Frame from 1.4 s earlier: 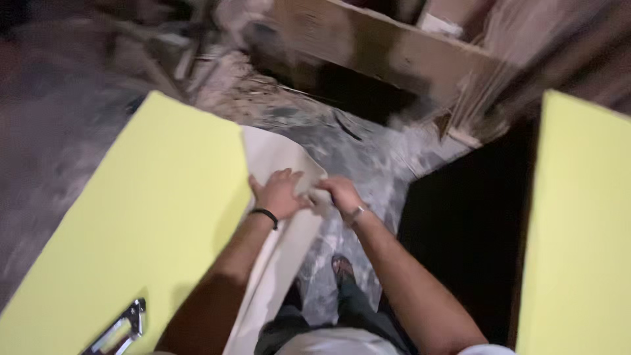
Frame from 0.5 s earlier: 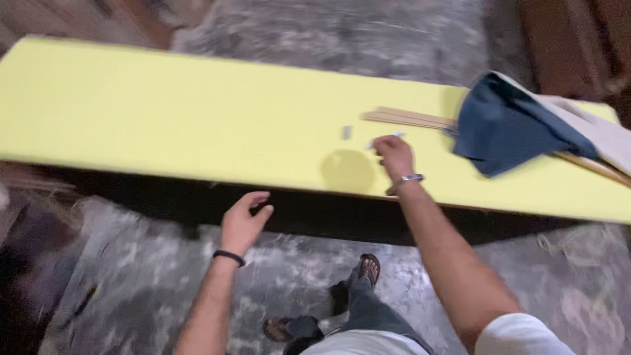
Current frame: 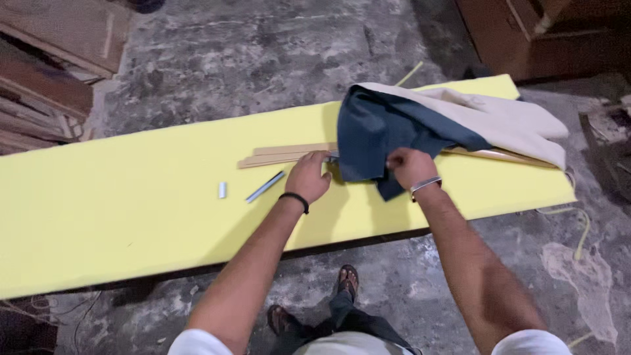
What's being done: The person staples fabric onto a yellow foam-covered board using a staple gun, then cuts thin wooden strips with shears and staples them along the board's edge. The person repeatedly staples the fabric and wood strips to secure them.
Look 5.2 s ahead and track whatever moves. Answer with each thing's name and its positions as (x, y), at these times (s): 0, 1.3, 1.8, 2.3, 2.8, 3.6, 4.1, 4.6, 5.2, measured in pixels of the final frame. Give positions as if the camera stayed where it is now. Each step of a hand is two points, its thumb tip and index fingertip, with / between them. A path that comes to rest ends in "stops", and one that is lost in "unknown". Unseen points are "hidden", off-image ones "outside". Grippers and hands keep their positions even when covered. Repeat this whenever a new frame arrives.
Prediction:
large metal shears: hidden (387, 148) (428, 154) (345, 176) (269, 213) (83, 211) (101, 184) (88, 190) (87, 190)
beige and dark blue cloth: (434, 126) (372, 212) (383, 217) stops
thin tan wooden strip: (370, 151) (370, 151) (352, 184) (325, 168) (258, 169) (56, 203) outside outside outside
left hand: (332, 179)/(329, 156) (256, 232)/(264, 219) (285, 195)/(284, 185) (256, 186)/(254, 174) (146, 206)/(146, 195) (76, 207)/(74, 206) (74, 195)/(83, 192) (73, 203)/(83, 203) (68, 202)/(79, 201)
right hand: (393, 162)/(395, 155) (363, 153)/(371, 143) (383, 153)/(400, 157) (341, 189)/(339, 190) (268, 222)/(271, 235) (111, 226)/(141, 232) (133, 195)/(156, 199) (120, 202)/(146, 195) (124, 204)/(146, 194)

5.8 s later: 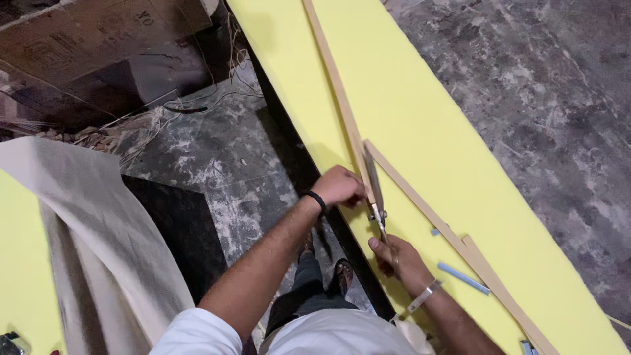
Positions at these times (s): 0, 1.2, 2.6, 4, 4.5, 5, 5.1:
large metal shears: (379, 213) (383, 211) (395, 210) (407, 204) (413, 211) (395, 207) (393, 208)
thin tan wooden strip: (338, 89) (349, 100) (384, 128) (387, 154) (396, 190) (382, 194) (380, 193)
left hand: (362, 188)/(362, 192) (370, 188)/(370, 196) (387, 187)/(385, 199) (381, 151)/(384, 158) (386, 183)/(389, 191) (373, 184)/(374, 193) (374, 185)/(374, 196)
right hand: (369, 242)/(380, 258) (369, 240)/(380, 256) (379, 241)/(383, 255) (396, 244)/(408, 256) (403, 254)/(416, 251) (386, 245)/(396, 253) (384, 247)/(397, 253)

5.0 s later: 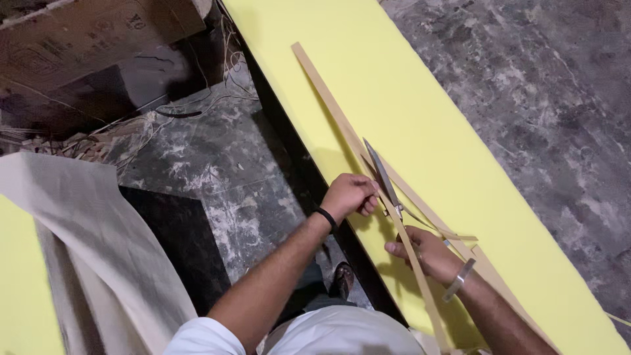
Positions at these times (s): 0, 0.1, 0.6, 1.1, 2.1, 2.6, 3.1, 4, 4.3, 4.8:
large metal shears: (395, 207) (394, 208) (393, 208) (391, 202) (376, 180) (375, 178) (372, 181) (368, 171) (369, 174) (359, 168)
narrow curved wooden strip: (434, 229) (433, 229) (435, 235) (439, 235) (444, 221) (457, 222) (450, 221) (455, 218) (457, 217) (451, 212)
left hand: (374, 184)/(375, 193) (374, 185)/(374, 196) (368, 170)/(369, 180) (363, 158)/(362, 168) (350, 158)/(353, 164) (348, 155)/(353, 159) (339, 146)/(341, 152) (340, 144)/(345, 151) (333, 139)/(338, 143) (327, 142)/(332, 147)
right hand: (388, 246)/(398, 254) (386, 248)/(398, 253) (389, 241)/(397, 252) (385, 238)/(393, 248) (373, 216)/(384, 219) (371, 213)/(381, 219) (372, 214)/(383, 222) (365, 209)/(376, 214) (367, 210)/(381, 217) (357, 206)/(371, 211)

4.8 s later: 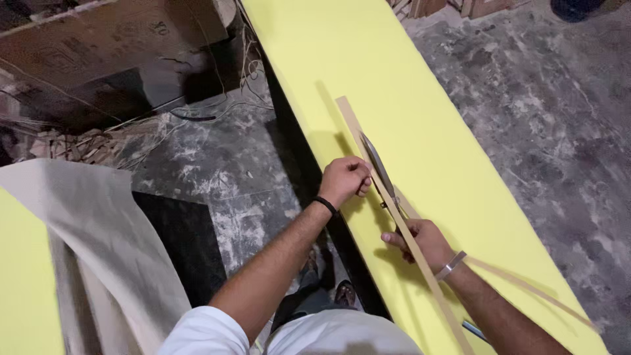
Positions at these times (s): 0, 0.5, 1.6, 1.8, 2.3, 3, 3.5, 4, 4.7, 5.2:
large metal shears: (391, 200) (390, 199) (388, 197) (384, 198) (378, 189) (377, 178) (391, 202) (387, 239) (417, 320) (383, 294)
thin tan wooden strip: (408, 235) (409, 252) (409, 254) (406, 254) (409, 252) (407, 282) (394, 280) (346, 279) stops
narrow curved wooden strip: (483, 266) (484, 268) (493, 258) (492, 259) (488, 254) (480, 293) (479, 302) (478, 312) (458, 305) (378, 147)
left hand: (364, 169)/(368, 174) (366, 167)/(369, 172) (375, 174)/(373, 186) (359, 150)/(360, 161) (357, 152)/(357, 167) (365, 158)/(367, 166) (345, 121)/(347, 123) (371, 231)/(374, 211) (444, 252)/(442, 255) (356, 152)/(377, 142)
right hand: (383, 238)/(396, 245) (380, 236)/(389, 240) (380, 230)/(389, 240) (378, 232)/(389, 244) (371, 220)/(387, 234) (364, 206)/(379, 224) (381, 231)/(389, 247) (376, 267)/(377, 282) (388, 328)/(379, 344) (358, 305)/(353, 324)

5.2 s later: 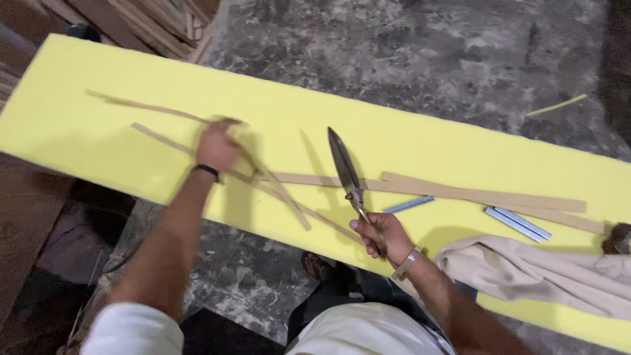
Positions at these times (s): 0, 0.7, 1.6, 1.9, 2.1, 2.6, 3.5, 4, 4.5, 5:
large metal shears: (355, 197) (360, 203) (357, 209) (372, 215) (367, 212) (364, 209) (373, 212) (367, 206) (362, 196) (357, 191)
thin tan wooden strip: (429, 191) (319, 82) (226, 146) (235, 163) (238, 164) (241, 154) (248, 159) (252, 159) (264, 157) (285, 157)
narrow curved wooden strip: (225, 130) (215, 163) stops
left hand: (236, 149)/(238, 127) (275, 164)/(279, 162) (327, 192)/(325, 200) (314, 187)/(314, 187) (319, 186)/(319, 188) (327, 184)/(327, 187) (341, 192)/(345, 203) (343, 192)/(346, 201) (336, 180)/(342, 188) (342, 181)/(344, 195)
right hand: (351, 223)/(364, 236) (365, 235)/(380, 245) (370, 223)/(386, 233) (386, 237)/(396, 246) (381, 241)/(393, 244) (376, 241)/(388, 244) (386, 246)/(401, 249) (375, 238)/(394, 241) (373, 236)/(386, 234) (361, 228)/(372, 231)

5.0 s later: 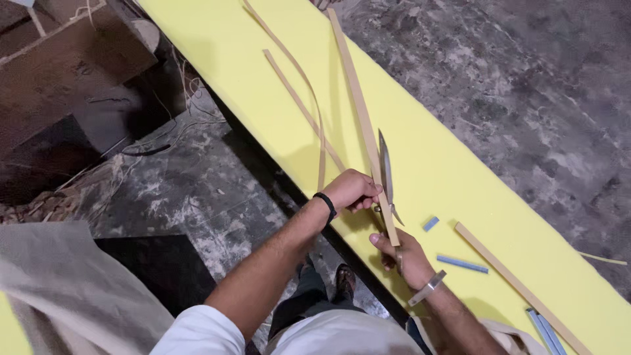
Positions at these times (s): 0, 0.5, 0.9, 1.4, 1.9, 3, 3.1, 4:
large metal shears: (387, 203) (389, 203) (398, 197) (368, 182) (262, 179) (246, 197) (248, 201) (241, 198)
thin tan wooden strip: (365, 124) (368, 125) (373, 124) (339, 138) (235, 121) (235, 135) (234, 140) (231, 145)
left hand: (380, 187)/(374, 200) (376, 165)/(375, 175) (380, 164)/(382, 173) (345, 152)/(348, 163) (246, 147)/(252, 157) (236, 154)/(234, 167) stops
right hand: (371, 236)/(377, 245) (376, 237)/(379, 245) (384, 234)/(391, 244) (366, 217)/(370, 224) (259, 206)/(274, 230) (226, 226)/(236, 242) (226, 231)/(237, 246) (225, 232)/(236, 247)

